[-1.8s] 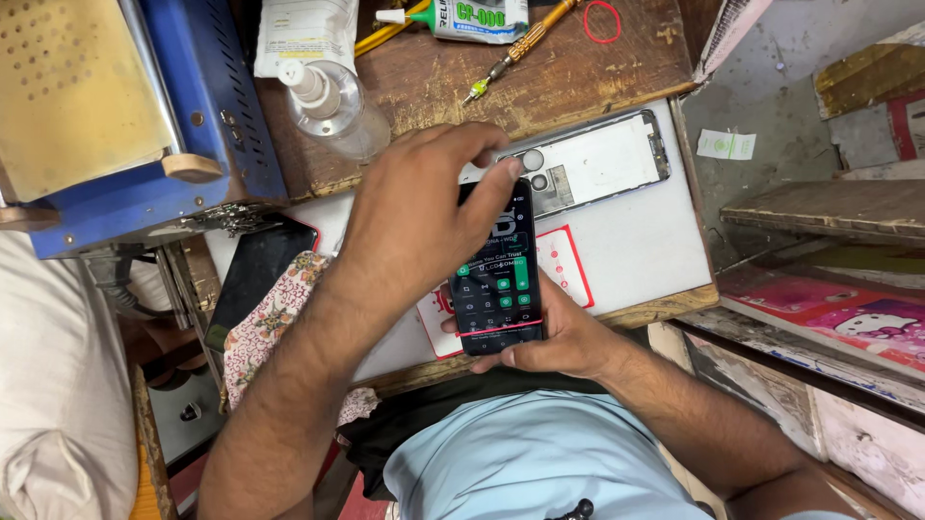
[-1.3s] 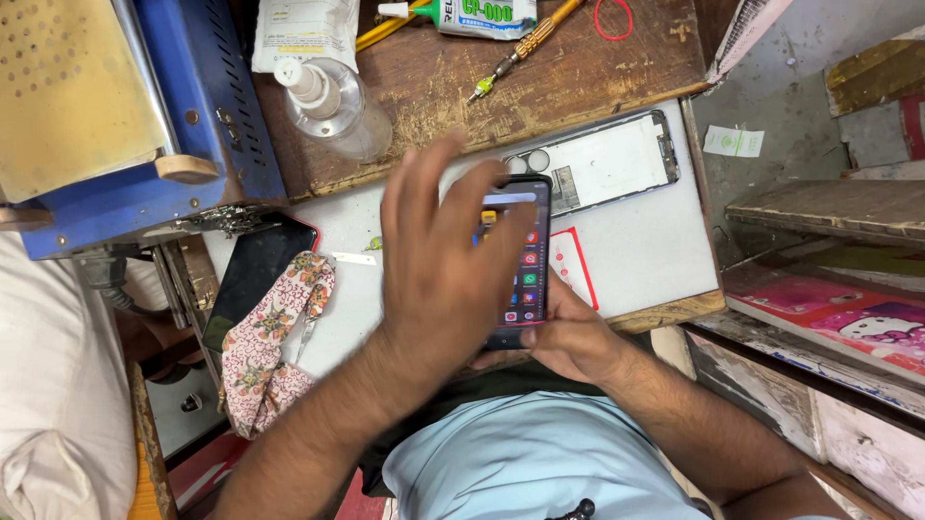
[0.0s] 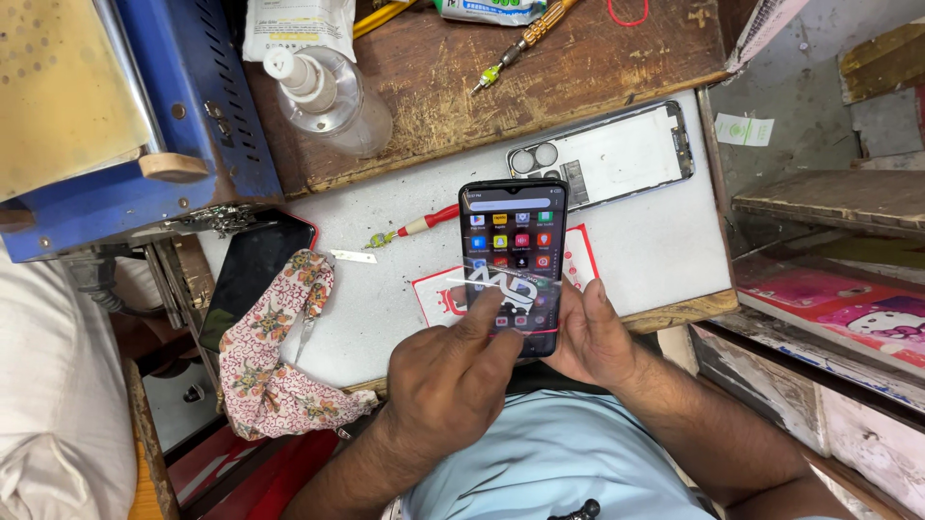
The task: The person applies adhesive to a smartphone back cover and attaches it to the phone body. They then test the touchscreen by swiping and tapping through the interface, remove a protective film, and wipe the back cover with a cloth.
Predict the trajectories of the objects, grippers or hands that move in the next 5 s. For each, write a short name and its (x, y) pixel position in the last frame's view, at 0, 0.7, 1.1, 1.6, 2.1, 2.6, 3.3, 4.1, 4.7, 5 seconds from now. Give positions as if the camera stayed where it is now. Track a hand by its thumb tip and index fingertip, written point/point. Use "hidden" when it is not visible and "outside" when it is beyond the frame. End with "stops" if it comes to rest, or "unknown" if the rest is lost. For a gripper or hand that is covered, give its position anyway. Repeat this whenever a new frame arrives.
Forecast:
clear protective film with WD logo: (503, 286) (509, 299) (512, 324) (512, 328) (519, 327) (517, 329) (519, 332) (516, 292) (514, 308) (518, 313)
left hand: (507, 342)/(508, 328) (503, 358)/(504, 343) (511, 390)/(511, 383) (516, 394)/(516, 379) (540, 397)/(539, 383) (514, 394)/(513, 385) (531, 395)/(528, 387) (502, 337)/(497, 330) (515, 374)/(514, 360) (513, 382)/(512, 372)

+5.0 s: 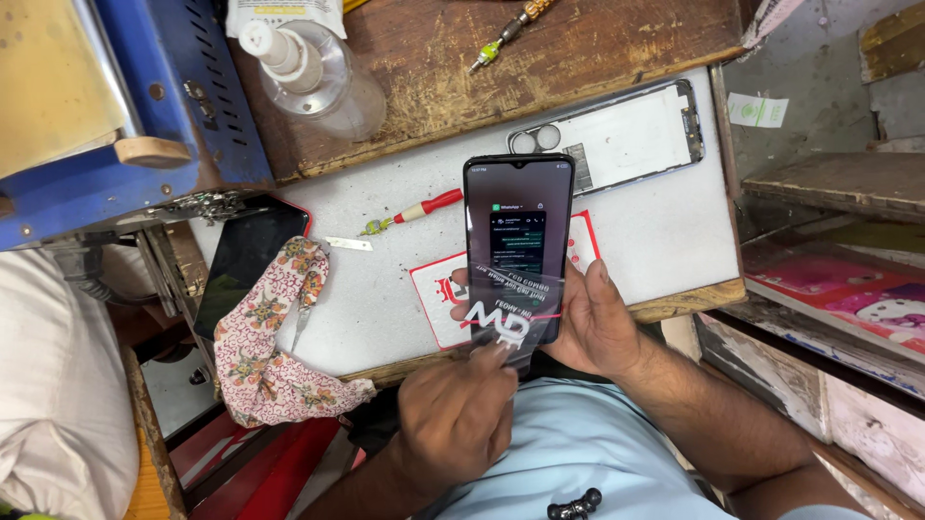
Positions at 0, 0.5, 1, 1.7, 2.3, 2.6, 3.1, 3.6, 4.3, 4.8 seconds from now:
black smartphone: (517, 250) (519, 250) (514, 251) (502, 258) (497, 268) (489, 278) (436, 312) (406, 294) (428, 289) (385, 297)
clear protective film with WD logo: (512, 306) (511, 319) (517, 271) (511, 236) (500, 242) (493, 249) (443, 279) (414, 255) (430, 261) (378, 274)
red rubber band: (538, 316) (526, 317) (517, 319) (511, 326) (507, 335) (497, 345) (431, 389) (421, 378) (457, 376) (462, 402)
left hand: (506, 377)/(504, 369) (510, 384)/(509, 378) (497, 371)/(494, 346) (516, 276)/(483, 200) (475, 320)/(472, 273) (453, 312)/(480, 283) (398, 333)/(423, 288) (353, 310)/(438, 243) (404, 305)/(436, 242) (348, 327)/(430, 242)
right hand: (605, 259)/(491, 244) (608, 259)/(491, 243) (599, 257)/(486, 255) (594, 263)/(496, 248) (594, 271)/(486, 266) (584, 280)/(485, 270) (511, 351)/(472, 294) (547, 327)/(545, 310) (485, 367)/(495, 347) (484, 388)/(481, 387)

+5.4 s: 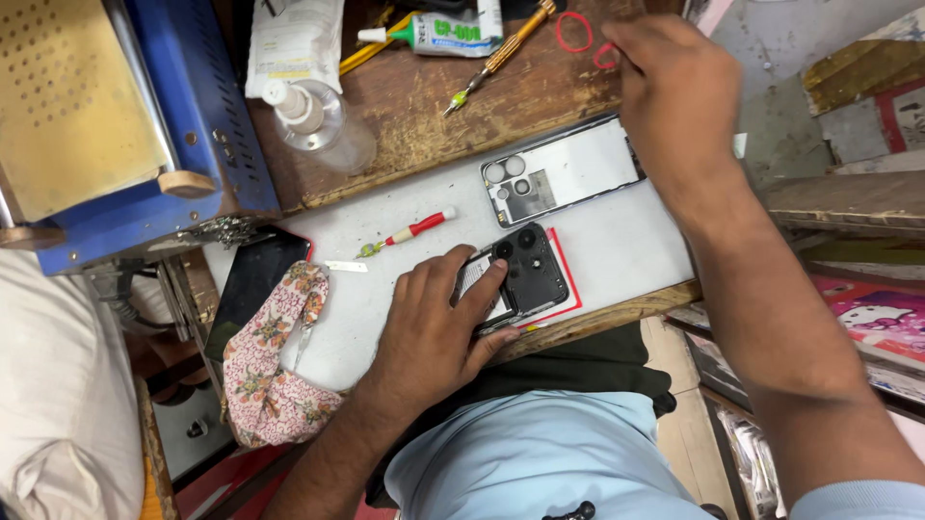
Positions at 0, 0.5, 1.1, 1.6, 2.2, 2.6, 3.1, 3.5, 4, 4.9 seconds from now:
black smartphone: (506, 280) (388, 281) (393, 280) (505, 280) (504, 279) (488, 305) stops
blue phone back cover with white inside: (564, 170) (564, 170) (564, 170) (560, 166) (558, 175) (476, 210) (453, 158) (465, 256) (621, 91) (578, 117)
stained beige cleaning cloth: hidden hidden hidden hidden hidden hidden hidden hidden outside (560, 40)
left hand: (505, 339)/(490, 269) (327, 300)/(427, 246) (341, 310)/(457, 259) (507, 346)/(497, 271) (505, 330)/(496, 272) (434, 266)/(422, 231) (416, 230)/(406, 207) (422, 262)/(417, 242) (466, 80)/(457, 46) (550, 75)/(545, 51)
right hand: (633, 52)/(613, 29) (491, 318)/(504, 202) (492, 335)/(493, 240) (604, 211)/(594, 183) (602, 210)/(596, 204) (542, 239)/(535, 218) (477, 244)/(461, 206) (537, 260)/(485, 189) (689, 79)/(586, 60) (642, 98)/(558, 73)

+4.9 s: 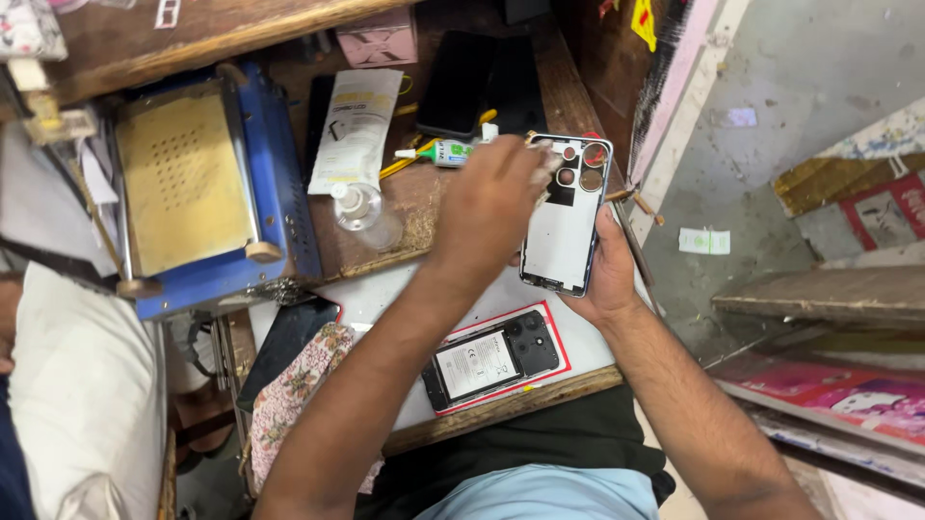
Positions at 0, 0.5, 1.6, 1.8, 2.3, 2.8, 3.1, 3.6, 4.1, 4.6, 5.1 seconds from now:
blue phone back cover with white inside: (565, 214) (573, 210) (537, 285) (542, 284) (551, 286) (506, 310) (538, 307) (505, 326) (511, 312) (516, 331) (558, 325)
stained beige cleaning cloth: (543, 162) (577, 153) (515, 311) (528, 353) (526, 354) (533, 350) (548, 378) (463, 286) (554, 408) (528, 317) (551, 177)
left hand: (537, 184)/(532, 169) (566, 186)/(574, 163) (491, 335)/(493, 307) (519, 372)/(525, 342) (519, 377)/(532, 347) (517, 341)/(516, 311) (552, 385)/(559, 361) (465, 296)/(454, 272) (534, 403)/(536, 370) (513, 317)/(515, 292) (529, 183)/(536, 109)
right hand: (609, 200)/(548, 183) (614, 197)/(555, 184) (578, 289)/(502, 260) (582, 294)/(511, 253) (595, 307)/(511, 265) (559, 306)/(481, 299) (598, 279)/(501, 274) (544, 330)/(477, 304) (575, 308)/(490, 278) (564, 317)/(490, 309) (611, 301)/(525, 290)

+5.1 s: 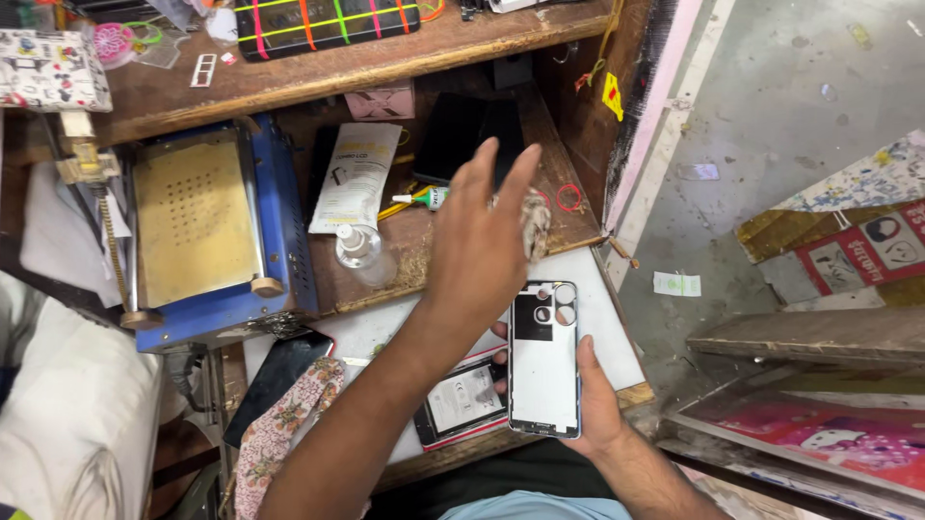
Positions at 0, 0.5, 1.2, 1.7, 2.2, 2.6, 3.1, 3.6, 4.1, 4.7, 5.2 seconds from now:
black smartphone: (474, 397) (474, 397) (474, 397) (474, 397) (484, 360) (490, 352) (503, 360) (503, 398) (481, 364) (450, 348) (399, 380)
blue phone back cover with white inside: (545, 358) (564, 488) (474, 445) (494, 408) (495, 402) (505, 396) (520, 418) (532, 467) (523, 428) (506, 370) (483, 398)
stained beige cleaning cloth: (533, 222) (526, 242) stops
left hand: (514, 228)/(518, 166) (447, 451)/(457, 431) (462, 504)/(462, 443) (480, 463)/(483, 410) (481, 458)/(483, 405) (500, 409)/(483, 361) (506, 412)/(502, 405) (512, 442)/(510, 444) (520, 452)/(503, 426) (528, 456)/(491, 347) (505, 462)/(473, 362)
right hand: (593, 335)/(514, 325) (549, 427)/(477, 399) (577, 398)/(565, 371) (549, 412)/(545, 387) (537, 424)/(534, 387) (531, 430)/(534, 383) (535, 374)/(524, 369) (535, 411)/(526, 423) (538, 425)/(524, 405) (497, 436)/(465, 333) (471, 464)/(431, 344)

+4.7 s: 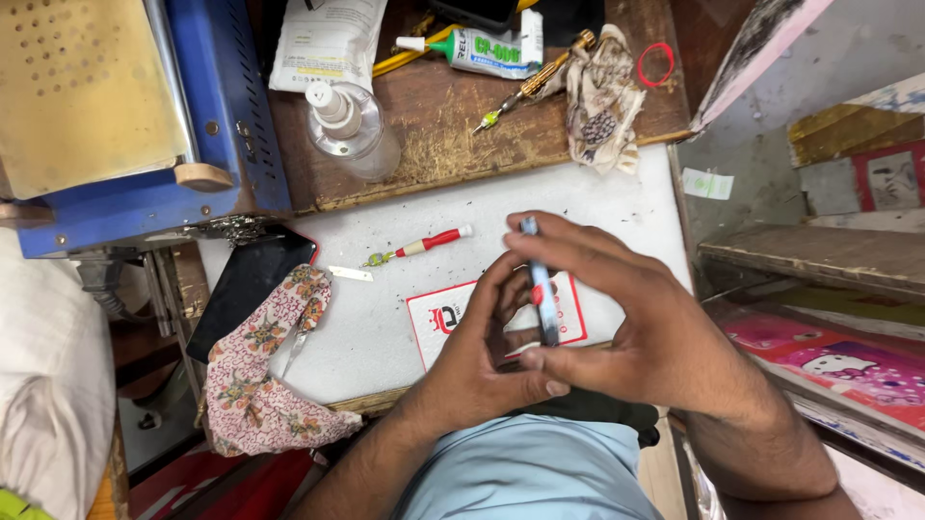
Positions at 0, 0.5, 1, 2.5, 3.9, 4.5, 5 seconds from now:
black smartphone: (541, 289) (469, 327) (430, 362) (515, 425) (505, 406) (493, 433) (481, 457)
blue phone back cover with white inside: (546, 289) (516, 320) (488, 318) (515, 424) (511, 394) (499, 370) (488, 352)
clear protective film with WD logo: hidden hidden hidden hidden (519, 445) (508, 429) (499, 423)
left hand: (561, 387)/(515, 252) (528, 387)/(490, 267) (525, 338)/(428, 288) (491, 476)/(504, 409) (507, 416)/(504, 381) (479, 391)/(482, 368) (475, 443)/(488, 415)
right hand: (536, 370)/(509, 242) (511, 410)/(466, 256) (509, 370)/(505, 299) (522, 462)/(501, 415) (547, 414)/(538, 376) (516, 378)/(507, 358) (511, 359)/(497, 330)

